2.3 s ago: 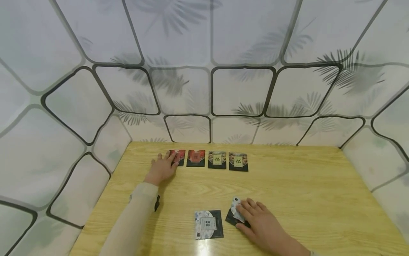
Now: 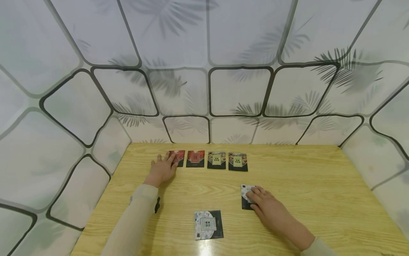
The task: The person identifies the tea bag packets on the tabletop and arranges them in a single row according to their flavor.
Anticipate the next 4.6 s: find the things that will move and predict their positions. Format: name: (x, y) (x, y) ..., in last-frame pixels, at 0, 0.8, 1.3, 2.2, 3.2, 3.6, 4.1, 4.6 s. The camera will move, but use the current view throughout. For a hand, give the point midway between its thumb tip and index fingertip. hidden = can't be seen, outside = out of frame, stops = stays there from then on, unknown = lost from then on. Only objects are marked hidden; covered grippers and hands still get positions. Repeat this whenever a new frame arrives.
white and black tea packet: (253, 198) (260, 189) (264, 182) (265, 176) (262, 167) (261, 165) stops
right hand: (248, 199) (257, 189) (261, 181) (261, 174) (259, 167) (258, 165) stops

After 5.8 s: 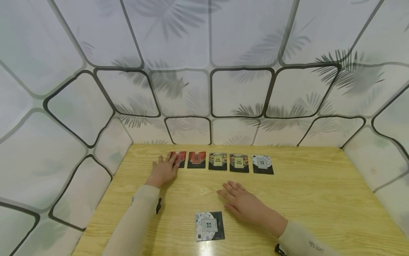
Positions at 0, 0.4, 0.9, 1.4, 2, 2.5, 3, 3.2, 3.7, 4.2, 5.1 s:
white and black tea packet: (210, 226) (210, 226) (210, 226) (214, 222) (221, 219) (231, 211) (235, 209) (238, 208) (244, 205) (249, 201) (265, 195)
right hand: (221, 198) (208, 214) (200, 229) (205, 223) (214, 216) (224, 209) (229, 206) (232, 205) (239, 202) (245, 198) (261, 192)

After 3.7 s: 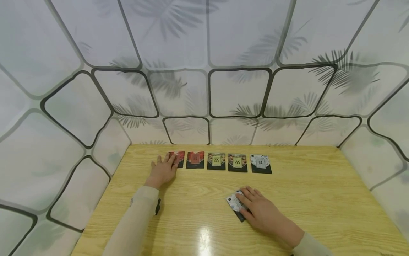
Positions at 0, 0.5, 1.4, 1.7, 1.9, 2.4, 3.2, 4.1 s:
white and black tea packet: (242, 205) (248, 200) (263, 194) (268, 193) (270, 193) (276, 191) (286, 186) (285, 176)
right hand: (238, 201) (244, 198) (259, 192) unknown

